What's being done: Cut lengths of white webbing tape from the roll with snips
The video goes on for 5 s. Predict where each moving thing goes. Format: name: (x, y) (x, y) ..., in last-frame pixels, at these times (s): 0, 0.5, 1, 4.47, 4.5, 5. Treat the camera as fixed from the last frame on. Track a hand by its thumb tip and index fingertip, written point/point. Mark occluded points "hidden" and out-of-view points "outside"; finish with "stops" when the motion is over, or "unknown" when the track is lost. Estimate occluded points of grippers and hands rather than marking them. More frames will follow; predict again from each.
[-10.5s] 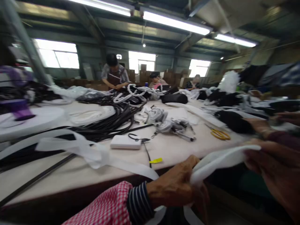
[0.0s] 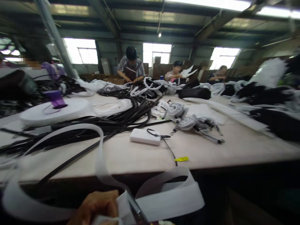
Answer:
yellow-handled snips: hidden (198, 180) (192, 142) (197, 147) stops
white webbing tape from the roll: (111, 216) (114, 209) (124, 201) (84, 194) (94, 188) (107, 180)

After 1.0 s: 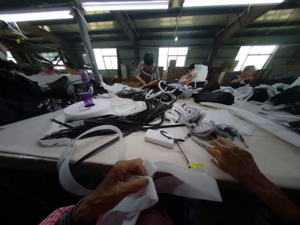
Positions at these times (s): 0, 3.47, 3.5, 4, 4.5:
yellow-handled snips: (209, 149) (215, 155) stops
white webbing tape from the roll: (141, 191) (114, 175) (121, 172) (129, 169) (139, 166)
left hand: (149, 181)/(143, 188) (122, 173)/(115, 175) (126, 171)/(118, 174) (134, 170)/(139, 168) (138, 168)/(139, 170)

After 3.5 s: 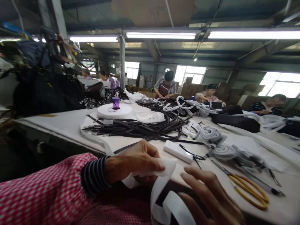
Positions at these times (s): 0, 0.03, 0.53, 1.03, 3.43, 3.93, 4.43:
yellow-handled snips: (239, 181) (239, 181) (239, 181) (239, 181) hidden hidden (212, 198)
white webbing tape from the roll: (159, 170) (164, 169) (165, 170) (172, 170) (171, 179) (170, 180) (174, 185)
left hand: (168, 169)/(157, 171) (171, 169)/(160, 170) (173, 170)/(172, 171) (176, 170)/(174, 173) (180, 172)/(175, 180) (180, 175)/(172, 182) (182, 180)/(171, 187)

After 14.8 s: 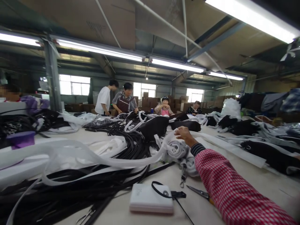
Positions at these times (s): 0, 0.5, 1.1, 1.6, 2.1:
white webbing tape from the roll: hidden hidden (24, 197) (11, 211) (122, 181)
cut lengths of white webbing tape: (136, 161) (134, 166) (131, 120) (140, 134) (140, 134)
right hand: (175, 128)/(175, 130) (159, 125)/(160, 127) (139, 127)/(139, 123) (148, 149)/(149, 152) (121, 190)/(119, 180)

